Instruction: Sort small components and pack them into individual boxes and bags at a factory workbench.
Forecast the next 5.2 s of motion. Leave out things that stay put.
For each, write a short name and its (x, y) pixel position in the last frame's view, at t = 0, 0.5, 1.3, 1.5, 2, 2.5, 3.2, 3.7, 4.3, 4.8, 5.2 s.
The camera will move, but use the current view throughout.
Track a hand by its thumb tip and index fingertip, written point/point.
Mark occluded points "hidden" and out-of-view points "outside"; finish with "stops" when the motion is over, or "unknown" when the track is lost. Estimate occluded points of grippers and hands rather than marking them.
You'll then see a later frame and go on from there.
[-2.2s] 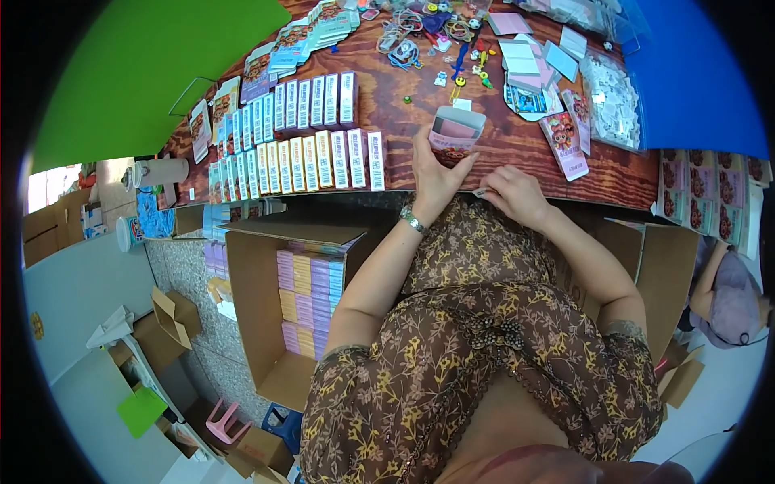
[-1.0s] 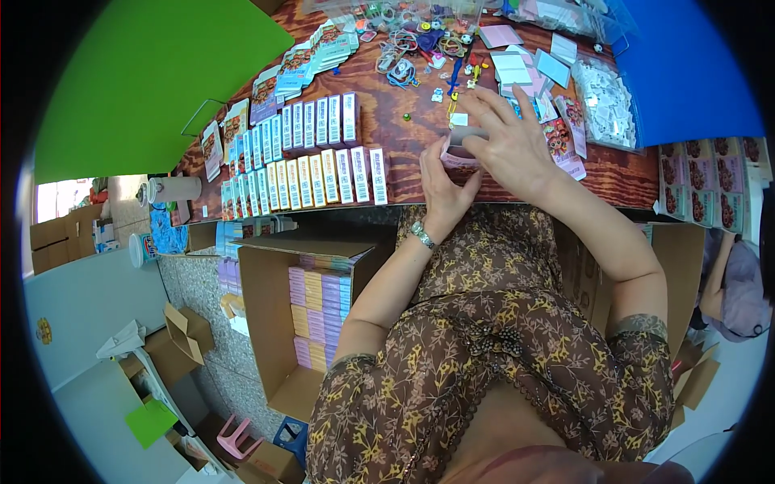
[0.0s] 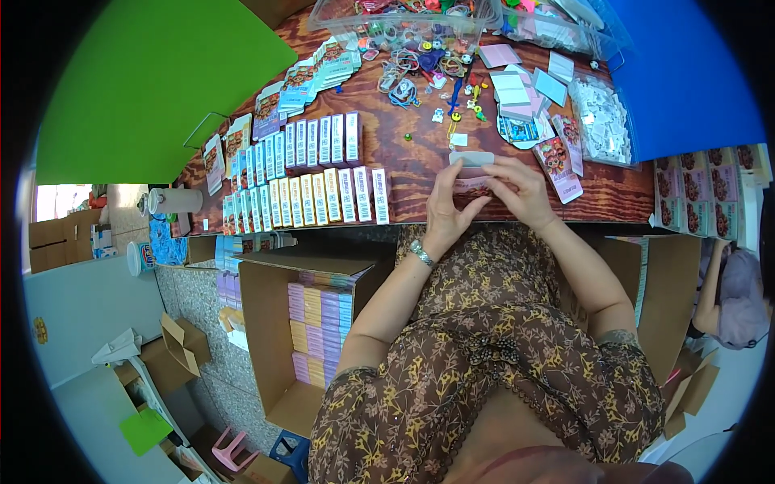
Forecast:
pink printed carton: (470, 173) (495, 180) (487, 183) (487, 184) (485, 186) (485, 181) (387, 183) (428, 183) stops
pink printed carton: (570, 143) (570, 143) (570, 143) (570, 143) (570, 143) (570, 143) (563, 127) (513, 181) (500, 184) (497, 171) (483, 155)
pale green card packet: (510, 88) (510, 88) (510, 88) (510, 88) (510, 88) (510, 88) (510, 88) (510, 88) (509, 86) (521, 85) (508, 133)
left hand: (485, 201)/(458, 160) (482, 192)/(488, 176) (476, 192)/(473, 183) (477, 194)/(473, 183) (476, 193)/(473, 181) (480, 194)/(480, 184) (397, 183)/(396, 174) (501, 212)/(494, 150) (502, 209)/(485, 170) (509, 193)/(485, 153) (499, 177)/(467, 143)
right hand: (491, 182)/(486, 166) (516, 180)/(511, 169) (509, 186)/(503, 180) (505, 188)/(499, 178) (507, 200)/(496, 186) (503, 205)/(493, 186) (591, 150)/(581, 126) (522, 164)/(510, 143) (502, 102)/(510, 71) (519, 77)/(525, 63) (538, 128)/(538, 118)

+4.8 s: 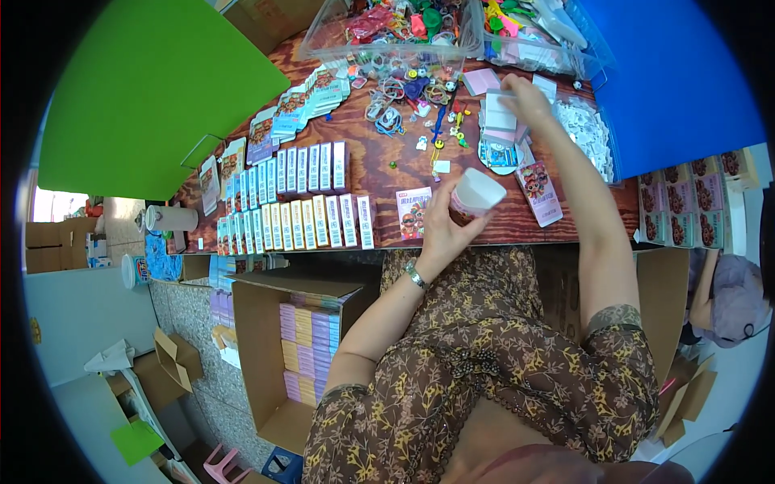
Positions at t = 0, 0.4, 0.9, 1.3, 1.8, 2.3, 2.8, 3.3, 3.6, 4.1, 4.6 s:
pink printed carton: (413, 213) (413, 213) (413, 213) (404, 218) (369, 225) stops
pink printed carton: (473, 197) (459, 183) (439, 206) (459, 255) (454, 247) (425, 214) (427, 207) (429, 206) (427, 203) (423, 194) (442, 195)
pale green card packet: (500, 109) (481, 162) (448, 199) hidden hidden hidden hidden hidden hidden hidden hidden
hair tie with white charm: (389, 120) (389, 120) (389, 120) (389, 120) (389, 120) (389, 120) (401, 118) (403, 115) (409, 110) (422, 182) hidden
left hand: (487, 218)/(463, 180) (478, 202)/(446, 170) (465, 223)/(425, 190) (478, 271)/(455, 226) (465, 267)/(451, 224) (445, 236)/(414, 197) (450, 229)/(418, 192) (451, 227)/(418, 192) (450, 222)/(417, 191) (448, 209)/(412, 180) (455, 217)/(421, 177)
right hand: (499, 101)/(504, 86) (511, 153)/(511, 144) (460, 203)/(452, 183) (437, 218)/(406, 215) (378, 222)/(366, 198) (398, 133)/(397, 121) (407, 116)/(412, 110) (402, 118)/(397, 106) (409, 113)/(407, 104) (434, 195)/(420, 178) (492, 156)/(484, 143)

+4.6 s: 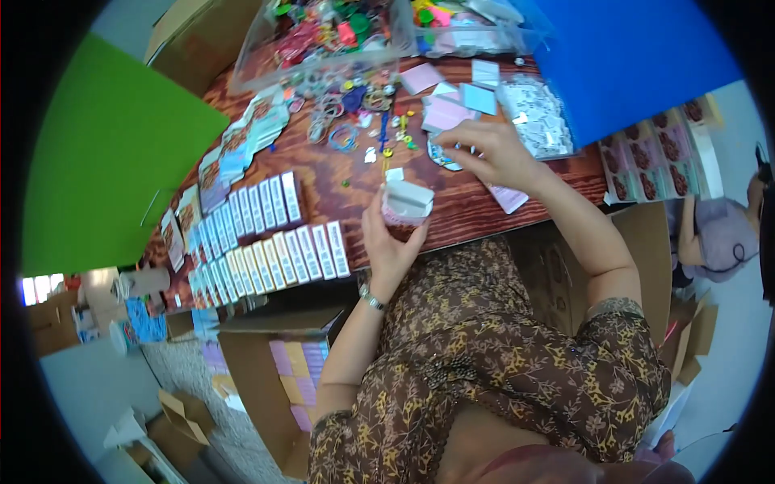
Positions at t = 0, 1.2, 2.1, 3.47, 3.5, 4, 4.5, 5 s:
pink printed carton: (406, 204) (416, 221) (406, 257) (428, 246) (428, 246) (420, 262) (415, 258) (404, 235)
left hand: (423, 222)/(382, 188) (428, 233)/(395, 201) (413, 258)/(385, 242) (406, 238)/(401, 236) (407, 238)/(402, 236) (419, 254)/(415, 249) (401, 250)/(395, 246) (419, 250)/(384, 218)
right hand: (451, 155)/(441, 142) (518, 56)/(518, 49) outside outside outside outside outside outside

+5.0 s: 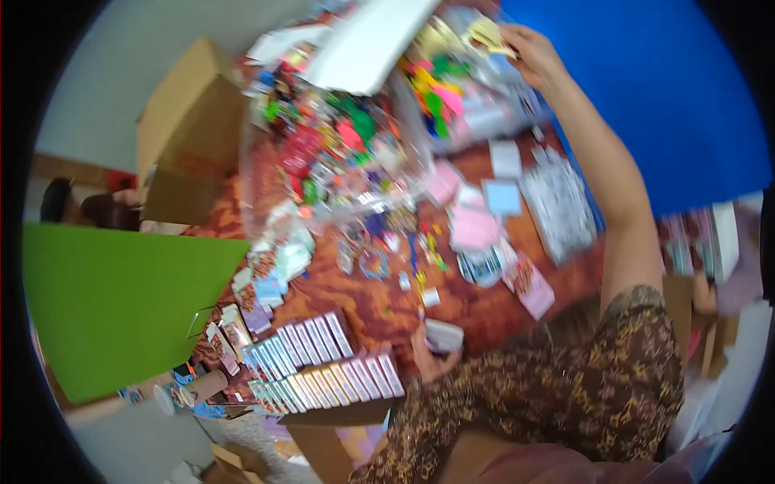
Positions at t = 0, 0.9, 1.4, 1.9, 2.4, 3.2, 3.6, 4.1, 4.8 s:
pink printed carton: (442, 338) (437, 325) (437, 320) (439, 319) (440, 321) (472, 312) (462, 332) (463, 345) (464, 346)
bunch of yellow sachets: (488, 38) (554, 194) stops
small white sachet: hidden hidden hidden (558, 220) (557, 220) (499, 307) hidden hidden hidden
left hand: (456, 347)/(423, 325) (456, 334)/(422, 315) (456, 331)/(422, 314) (457, 330)/(423, 313) (458, 330)/(424, 314) (484, 320)/(453, 304) (478, 323)/(433, 312) (481, 339)/(437, 339) (474, 347)/(447, 347)
right hand: (497, 30)/(492, 29) (567, 197)/(571, 174) (566, 222)/(568, 199) (555, 231)/(561, 215) (554, 229)/(556, 216) (506, 301)/(504, 291) (487, 332)/(481, 318) (485, 353)/(479, 350) (486, 344)/(474, 345)

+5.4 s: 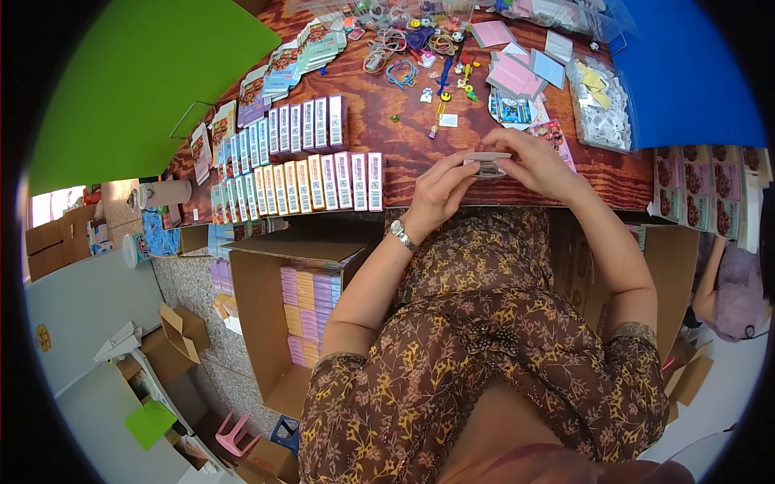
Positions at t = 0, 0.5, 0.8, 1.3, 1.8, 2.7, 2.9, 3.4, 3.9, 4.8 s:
pink printed carton: (487, 165) (479, 168) (477, 167) (477, 169) (474, 164) (404, 179) stops
pink printed carton: (555, 144) (555, 144) (555, 144) (555, 144) (555, 144) (503, 180) (498, 180) (474, 177) (465, 151) (475, 160)
pink card packet: (515, 77) (515, 77) (515, 77) (515, 77) (515, 77) (515, 77) (515, 77) (505, 79) (517, 70) (477, 153)
left hand: (473, 181)/(475, 167) (473, 179)/(470, 169) (474, 182)/(464, 167) (470, 184)/(474, 173) (472, 179)/(473, 163) (493, 193)/(510, 154) (480, 189)/(490, 140) (496, 203)/(464, 157) (487, 170)/(448, 142) (487, 176)/(454, 142)
right hand: (501, 168)/(488, 147) (500, 177)/(493, 166) (495, 176)/(488, 165) (504, 190)/(487, 175) (498, 177)/(488, 161) (514, 178)/(500, 153) (506, 150)/(487, 149) (509, 81)/(520, 63) (546, 72)/(546, 72) (494, 142)/(487, 128)

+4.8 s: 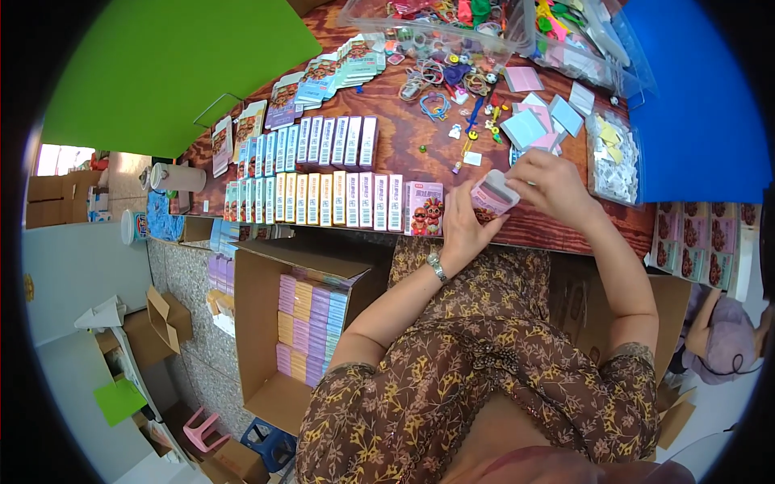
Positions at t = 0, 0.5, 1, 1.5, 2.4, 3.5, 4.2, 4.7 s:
pink printed carton: (492, 198) (511, 213) (512, 210) (502, 206) (494, 197) (507, 204) stops
blue cord bracelet: (435, 105) (435, 105) (434, 124) (443, 130) (503, 179) (519, 196) stops
left hand: (501, 216)/(477, 180) (508, 232)/(491, 189) (510, 231)/(492, 188) (509, 226)/(487, 187) (507, 218)/(477, 177) (507, 222)/(491, 180) (507, 221)/(493, 180) (510, 221)/(498, 180)
right hand: (515, 185)/(510, 172) (443, 99)/(432, 89) (444, 117)/(449, 106) (441, 129)/(450, 114) (503, 179)/(505, 167) (617, 164)/(621, 163) (611, 167)/(615, 164) (609, 178)/(614, 168)

